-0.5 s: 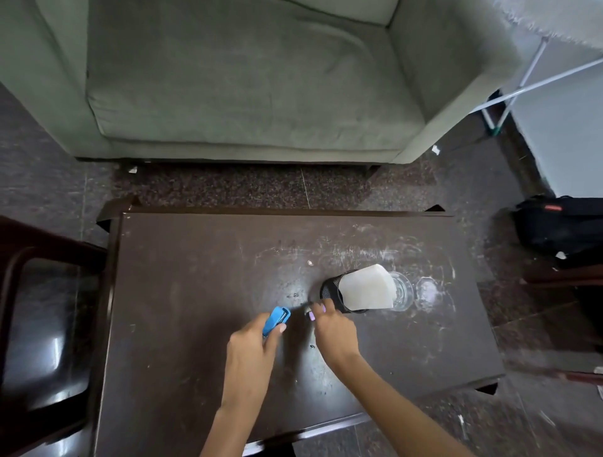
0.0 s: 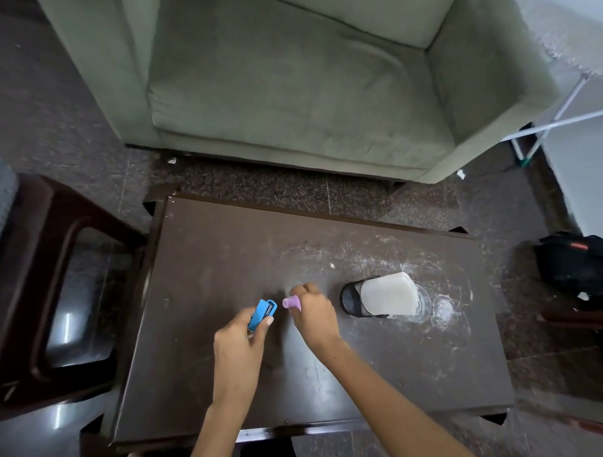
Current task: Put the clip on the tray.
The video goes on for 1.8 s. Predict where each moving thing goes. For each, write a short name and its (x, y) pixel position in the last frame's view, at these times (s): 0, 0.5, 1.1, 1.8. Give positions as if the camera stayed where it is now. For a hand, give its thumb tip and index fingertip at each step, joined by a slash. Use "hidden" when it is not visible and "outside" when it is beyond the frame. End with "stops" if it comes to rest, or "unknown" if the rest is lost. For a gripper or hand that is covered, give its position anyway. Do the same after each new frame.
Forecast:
small blue stapler-like clip: (262, 313) outside outside outside
small purple bottle-shaped item: (292, 302) (9, 299) outside hidden
left hand: (268, 315)/(263, 307) outside outside outside
right hand: (298, 301)/(293, 302) outside outside outside

